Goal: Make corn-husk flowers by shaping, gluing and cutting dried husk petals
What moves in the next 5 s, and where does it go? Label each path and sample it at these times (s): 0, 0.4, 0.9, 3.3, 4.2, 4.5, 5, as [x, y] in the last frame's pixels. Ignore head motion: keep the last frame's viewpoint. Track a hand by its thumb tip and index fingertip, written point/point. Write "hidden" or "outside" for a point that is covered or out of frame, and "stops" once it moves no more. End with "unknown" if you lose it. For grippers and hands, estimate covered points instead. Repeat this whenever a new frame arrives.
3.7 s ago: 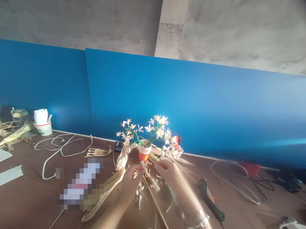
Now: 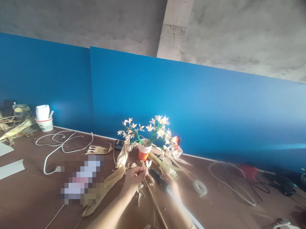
black hot glue gun: [159, 180] [159, 180] [159, 180] [204, 196] stops
right hand: [156, 183]/[156, 189] [155, 182]/[157, 189] [156, 183]/[158, 190] [151, 192]/[149, 198] [149, 166]/[149, 168] [151, 168]/[149, 168] [154, 167]/[154, 163]

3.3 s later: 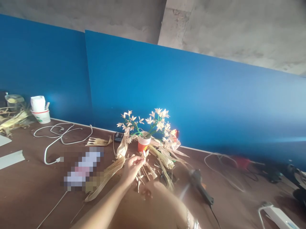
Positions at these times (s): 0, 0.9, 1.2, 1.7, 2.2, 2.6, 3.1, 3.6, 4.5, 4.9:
small corn-husk flower: [145, 155] [145, 157] [145, 157] [147, 156] [147, 158] stops
left hand: [146, 160]/[146, 161] [148, 160]/[147, 163] [148, 160]/[147, 163] [148, 160]/[147, 162] [151, 164]/[150, 162] [147, 163]/[146, 160] [146, 161]/[146, 162] [145, 162]/[147, 158] [147, 164]/[150, 170] [148, 164]/[151, 172]
right hand: [150, 180]/[148, 186] [148, 157]/[148, 159] [150, 159]/[148, 159] [153, 158]/[153, 155] [150, 156]/[152, 161] [149, 156]/[148, 162] [147, 157]/[147, 163] unknown

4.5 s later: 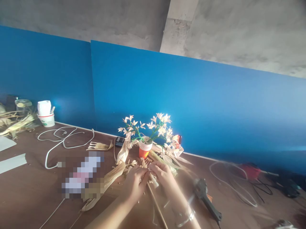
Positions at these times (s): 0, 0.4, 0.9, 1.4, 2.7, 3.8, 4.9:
left hand: [148, 171]/[151, 178] [149, 172]/[152, 180] [146, 169]/[146, 181] [148, 171]/[148, 183] [152, 171]/[152, 177] [150, 170]/[151, 175] [147, 166]/[148, 168]

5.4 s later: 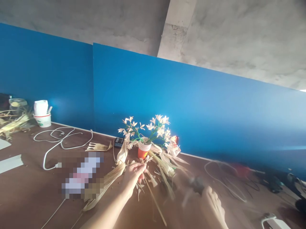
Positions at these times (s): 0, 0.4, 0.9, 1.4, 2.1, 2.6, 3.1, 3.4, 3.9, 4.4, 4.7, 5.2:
black hot glue gun: [200, 188] [183, 183] [158, 176] stops

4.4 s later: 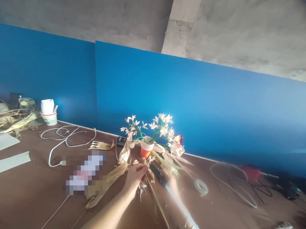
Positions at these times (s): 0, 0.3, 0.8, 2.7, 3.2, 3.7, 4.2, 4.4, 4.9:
black hot glue gun: [161, 177] [161, 177] [161, 177] [203, 197] [206, 198] stops
small corn-husk flower: [148, 162] [148, 161] [148, 162] [143, 153] [144, 155] stops
left hand: [150, 165]/[150, 169] [150, 165]/[150, 169] [150, 165]/[150, 169] [143, 159]/[143, 158] [144, 160]/[143, 160] stops
right hand: [155, 176]/[159, 183] [156, 178]/[161, 183] [157, 179]/[161, 183] [207, 203]/[205, 200] [149, 187]/[142, 185] [148, 181]/[139, 178] [146, 183]/[139, 179] [145, 183]/[139, 179] [145, 182]/[141, 182]

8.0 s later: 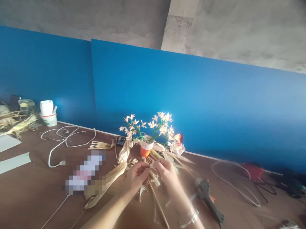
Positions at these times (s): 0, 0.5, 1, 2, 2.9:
right hand: [154, 162]/[158, 171] [153, 163]/[155, 172] [152, 164]/[155, 172] [151, 161]/[151, 168] [151, 162]/[150, 168]

